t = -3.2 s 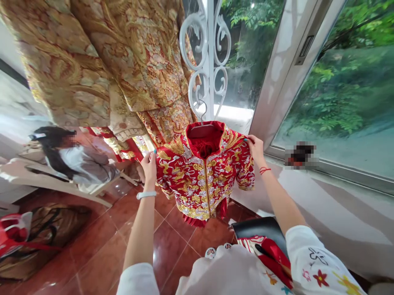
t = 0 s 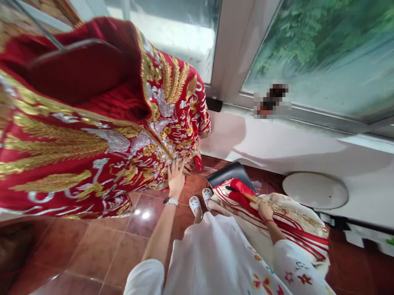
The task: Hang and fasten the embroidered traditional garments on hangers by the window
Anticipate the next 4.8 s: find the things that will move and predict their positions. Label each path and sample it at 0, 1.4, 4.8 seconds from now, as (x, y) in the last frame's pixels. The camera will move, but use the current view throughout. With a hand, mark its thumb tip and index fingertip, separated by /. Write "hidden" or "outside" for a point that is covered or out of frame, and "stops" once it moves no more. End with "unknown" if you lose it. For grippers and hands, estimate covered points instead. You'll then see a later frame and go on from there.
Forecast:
red embroidered jacket: (123, 135) (136, 177) (136, 177)
wooden hanger with black arms: (254, 199) hidden (97, 97)
left hand: (182, 176)/(184, 163) outside outside

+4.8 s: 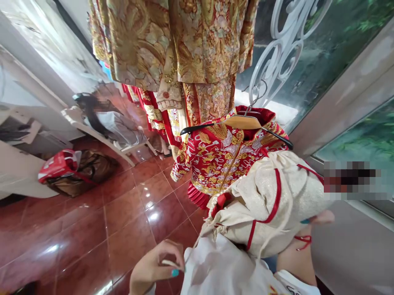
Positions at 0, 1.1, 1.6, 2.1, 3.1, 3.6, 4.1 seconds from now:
wooden hanger with black arms: (243, 122) (243, 122) (243, 122) (243, 122) (250, 125) stops
cream skirt with red trim: hidden hidden (251, 222) (217, 202) (234, 173) (239, 171) (240, 175)

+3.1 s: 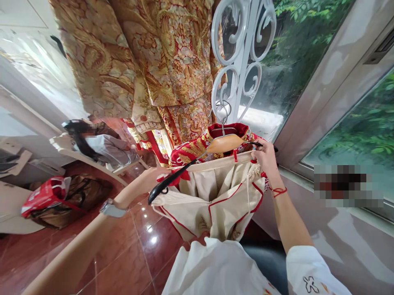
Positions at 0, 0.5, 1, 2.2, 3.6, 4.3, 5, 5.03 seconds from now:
cream skirt with red trim: (212, 197) (204, 198) (203, 201) (219, 208) (255, 194) (241, 191) (235, 184) (230, 186)
right hand: (254, 155)/(254, 149) (259, 155)/(257, 145) (255, 159)/(254, 148) (269, 198)/(267, 197) (343, 133)/(334, 123) (311, 108)/(307, 99) (249, 183)/(237, 173) (247, 186)/(236, 173)

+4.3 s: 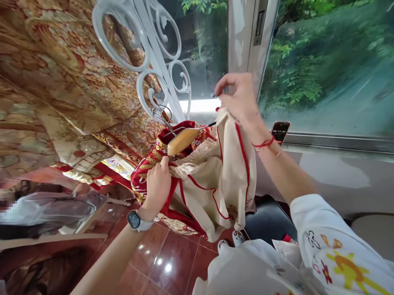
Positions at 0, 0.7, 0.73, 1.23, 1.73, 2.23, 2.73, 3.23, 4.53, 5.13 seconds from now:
cream skirt with red trim: (212, 176) (209, 172) (206, 176) (201, 179) (204, 183) (207, 185) (207, 184) (202, 185) (200, 190) (199, 194)
left hand: (163, 167)/(166, 163) (165, 163)/(164, 157) (164, 162)/(162, 156) (207, 203)/(204, 195) (215, 212)/(212, 208) (215, 215)/(219, 214) (217, 216)/(219, 214) (208, 216)/(207, 208) (206, 198)/(208, 192) (138, 182)/(138, 176)
right hand: (230, 89)/(223, 83) (220, 165)/(208, 162) (219, 168)/(207, 162) (210, 181)/(208, 177) (217, 208)/(218, 205) (215, 211)/(215, 213) (216, 213)/(220, 217) (199, 199)/(208, 204) (180, 172)/(192, 179) (230, 136)/(226, 129)

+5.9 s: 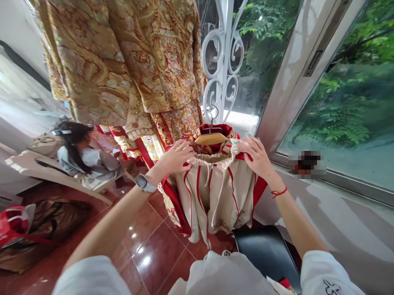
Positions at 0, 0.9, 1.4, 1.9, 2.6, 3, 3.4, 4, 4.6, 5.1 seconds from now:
cream skirt with red trim: (212, 190) (215, 180) (213, 182) (213, 184) (215, 186) stops
left hand: (191, 166)/(195, 161) (216, 179)/(216, 172) (210, 224)/(212, 225) (229, 222)/(230, 226) (190, 214)/(194, 211) (214, 184)/(216, 174) (212, 186)/(211, 179) (180, 198)/(178, 196) (127, 242)/(128, 245) (147, 216)/(145, 214)
right hand: (247, 154)/(235, 147) (227, 176)/(224, 175) (220, 196)/(218, 203) (216, 208)/(206, 204) (216, 186)/(216, 191) (218, 187)/(217, 195) (218, 186)/(218, 196) (224, 182)/(218, 185) (223, 185)/(219, 184) (233, 172)/(230, 172)

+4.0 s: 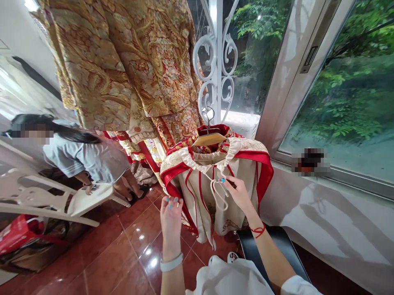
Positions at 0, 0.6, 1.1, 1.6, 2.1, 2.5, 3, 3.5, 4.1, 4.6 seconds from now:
left hand: (180, 198)/(178, 195) (130, 239)/(131, 242) (149, 215)/(147, 214) (203, 166)/(201, 168) (200, 172)/(205, 167) (208, 163)/(214, 158) (194, 162)/(200, 162) (199, 167)/(199, 166) (177, 164)/(173, 154) (173, 161)/(172, 159)
right hand: (221, 181)/(217, 184) (221, 184)/(218, 183) (231, 171)/(229, 172) (227, 157)/(224, 160) (233, 158)/(228, 158) (208, 162)/(207, 165) (227, 151)/(223, 154) (231, 154)/(231, 157) (250, 150)/(249, 139) (248, 149)/(245, 139)

